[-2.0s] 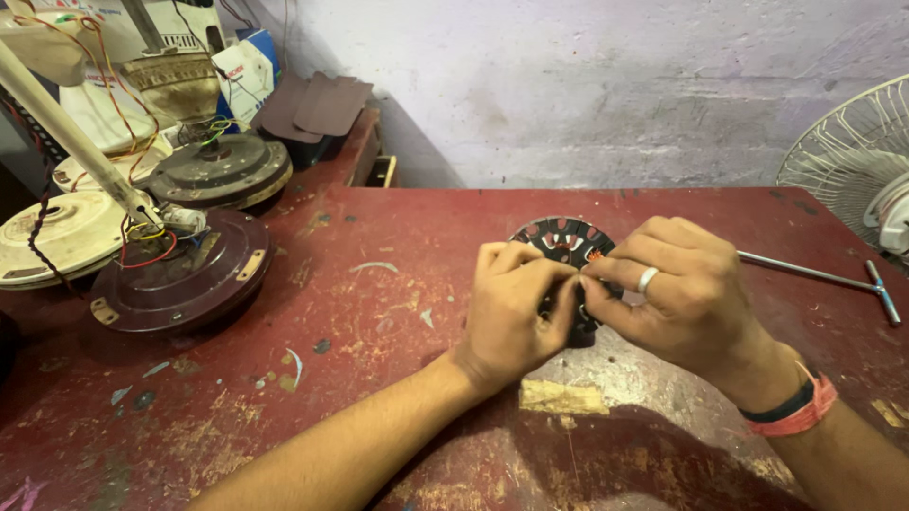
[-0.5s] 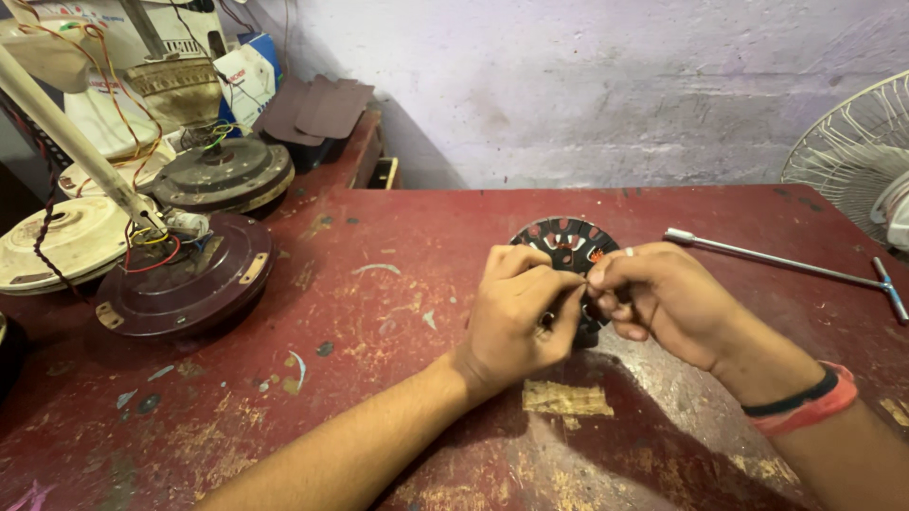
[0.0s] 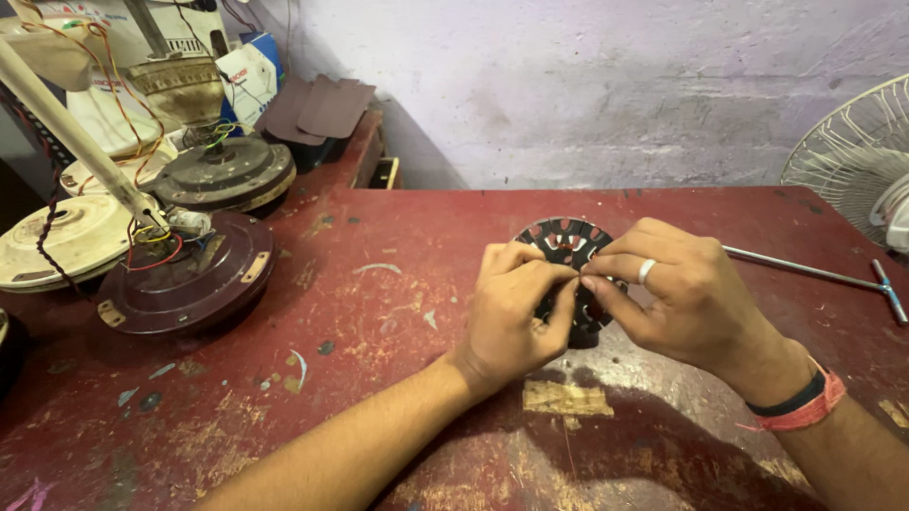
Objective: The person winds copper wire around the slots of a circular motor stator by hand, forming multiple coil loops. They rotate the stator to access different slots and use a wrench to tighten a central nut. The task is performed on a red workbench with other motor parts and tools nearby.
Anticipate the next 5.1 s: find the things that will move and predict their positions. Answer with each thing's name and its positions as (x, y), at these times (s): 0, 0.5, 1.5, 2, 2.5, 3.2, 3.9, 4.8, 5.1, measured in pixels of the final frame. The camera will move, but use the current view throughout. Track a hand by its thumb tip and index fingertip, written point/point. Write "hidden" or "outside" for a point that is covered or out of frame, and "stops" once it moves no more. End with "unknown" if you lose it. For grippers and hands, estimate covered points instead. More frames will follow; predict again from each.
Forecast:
right hand: (594, 283)/(593, 271) (606, 264)/(597, 263) (593, 278)/(587, 285) (594, 287)/(592, 271) (609, 268)/(602, 263) (602, 282)/(589, 277) (611, 249)/(599, 262) (585, 279)/(585, 263) (588, 278)/(591, 265)

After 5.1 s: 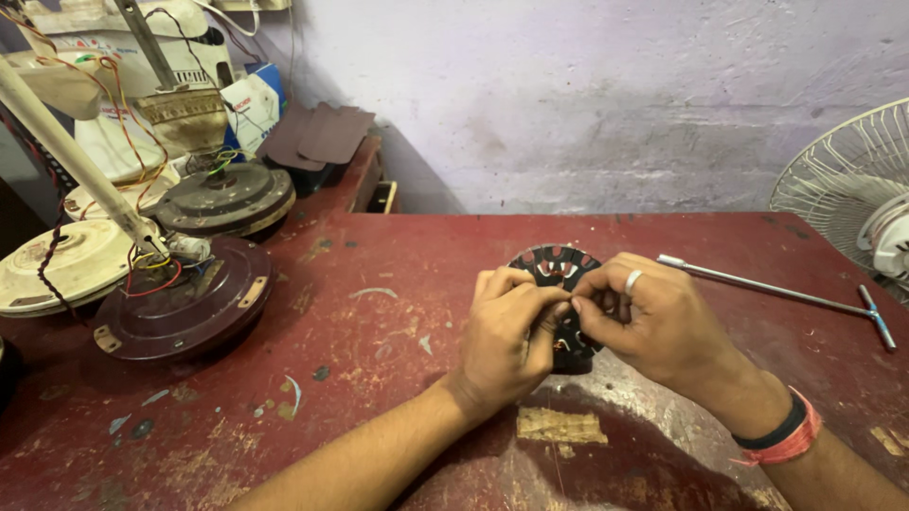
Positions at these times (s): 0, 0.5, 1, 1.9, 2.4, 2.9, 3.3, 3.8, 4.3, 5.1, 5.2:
right hand: (577, 306)/(580, 293) (587, 284)/(580, 304) (581, 311)/(563, 293) (589, 308)/(580, 286) (586, 295)/(580, 307) (573, 300)/(572, 313) (581, 313)/(579, 295) (588, 305)/(581, 295) (582, 299)/(571, 313) (583, 312)/(580, 298) (579, 314)/(576, 302)

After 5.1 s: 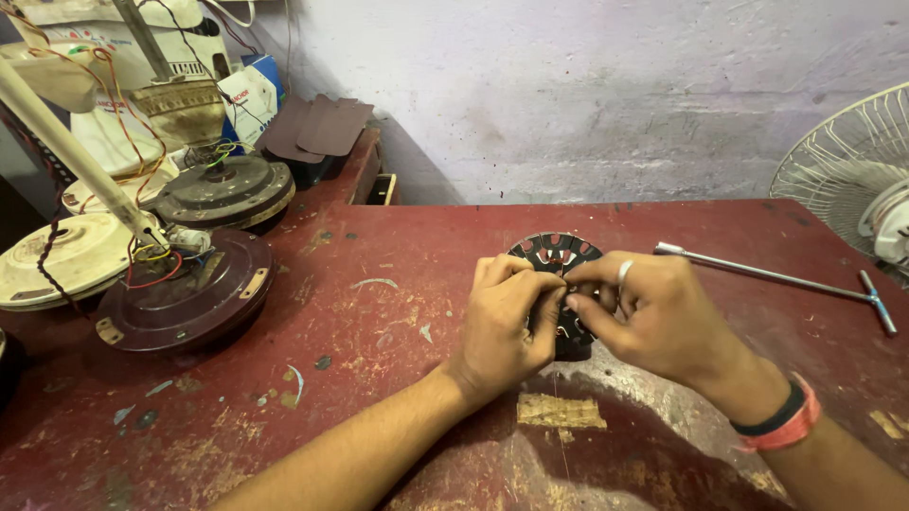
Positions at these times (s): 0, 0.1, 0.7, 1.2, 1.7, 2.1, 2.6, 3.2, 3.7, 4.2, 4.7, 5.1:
thin copper wire: (567, 288) (567, 286) (561, 281) (569, 277) (563, 269) (564, 274) (568, 277) (560, 273) (588, 281) (593, 250) (628, 255) (630, 243)
left hand: (556, 297)/(558, 286) (558, 294)/(559, 285) (554, 284)/(555, 268) (556, 284)/(556, 275) (554, 279)/(552, 269) (558, 287)/(561, 270) (562, 282)/(561, 275) (558, 281)/(556, 276) (553, 278)/(551, 275) (510, 250)/(511, 236) (536, 254)/(541, 227) (530, 238)/(547, 225)
right hand: (580, 299)/(577, 285) (576, 301)/(574, 288) (571, 284)/(570, 260) (575, 290)/(579, 256) (571, 281)/(572, 255) (572, 287)/(568, 263) (578, 289)/(577, 276) (576, 294)/(567, 271) (599, 287)/(599, 283) (609, 250)/(606, 261) (654, 251)/(658, 272) (664, 253)/(669, 283)

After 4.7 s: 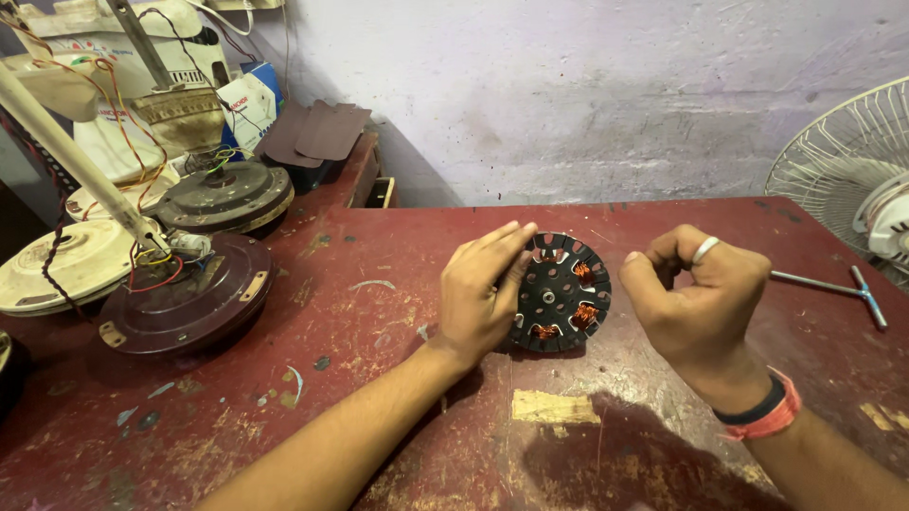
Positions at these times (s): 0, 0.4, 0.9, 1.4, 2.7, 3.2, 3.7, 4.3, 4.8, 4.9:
thin copper wire: (618, 253) (620, 241) (604, 253) (599, 256) (531, 324) (543, 319) (532, 325) stops
left hand: (528, 254)/(533, 227) (522, 238)/(538, 225) (539, 240)/(547, 219) (533, 249)/(547, 241) (534, 261)/(549, 260) (533, 260)/(549, 257) (539, 260)/(544, 267) (551, 259)/(549, 247) (553, 262)/(543, 238) (550, 262)/(541, 224)
right hand: (643, 249)/(647, 269) (653, 250)/(658, 280) (617, 251)/(627, 269) (612, 248)/(619, 268) (535, 332)/(548, 331) (512, 379)/(531, 382) (514, 395)/(528, 393) (506, 406)/(523, 406) (503, 406)/(521, 409) (516, 395)/(534, 396)

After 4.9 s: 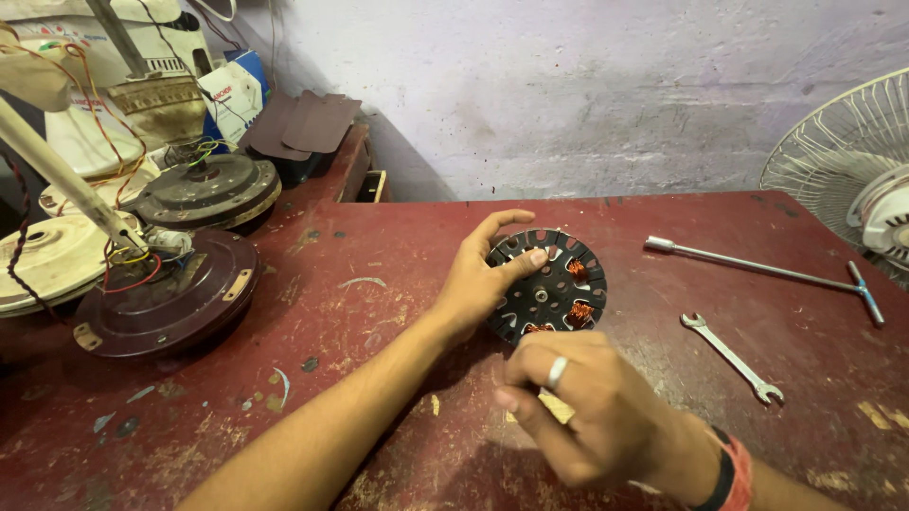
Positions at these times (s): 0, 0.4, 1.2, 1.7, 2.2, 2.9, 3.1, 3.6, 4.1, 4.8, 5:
thin copper wire: (528, 322) (527, 331) (600, 234) (572, 225) (572, 244) (565, 244) (565, 244) (559, 244) (552, 248) (563, 247) (554, 251)
left hand: (542, 258)/(534, 219) (521, 270)/(548, 258) (534, 292)/(539, 274) (548, 281)/(537, 266) (544, 264)/(542, 236) (525, 246)/(543, 223) (531, 244)/(546, 220) (521, 248)/(534, 223) (521, 246)/(539, 222) (528, 246)/(535, 233) (528, 248)/(529, 233)
right hand: (507, 396)/(526, 397) (522, 389)/(536, 391) (623, 227)/(623, 229) (611, 227)/(610, 220) (585, 246)/(585, 247) (575, 251)/(573, 247) (574, 251)/(571, 245) (568, 253)/(560, 245) (564, 256)/(558, 245) (570, 253)/(572, 248) (565, 257)/(566, 254)

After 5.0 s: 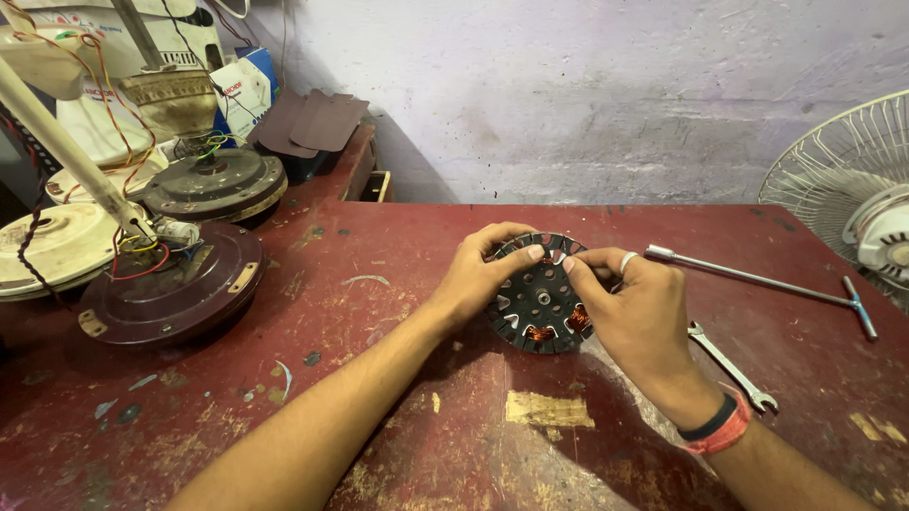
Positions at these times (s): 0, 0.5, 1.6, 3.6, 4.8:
thin copper wire: (564, 255) (564, 280) (539, 319) (514, 382) (620, 228)
left hand: (537, 252)/(538, 238) (535, 250)/(547, 244) (538, 255)/(549, 255) (546, 260)/(545, 267) (524, 256)/(548, 214)
right hand: (575, 262)/(575, 260) (575, 278)/(572, 284) (548, 326)/(546, 338) outside (627, 243)/(631, 262)

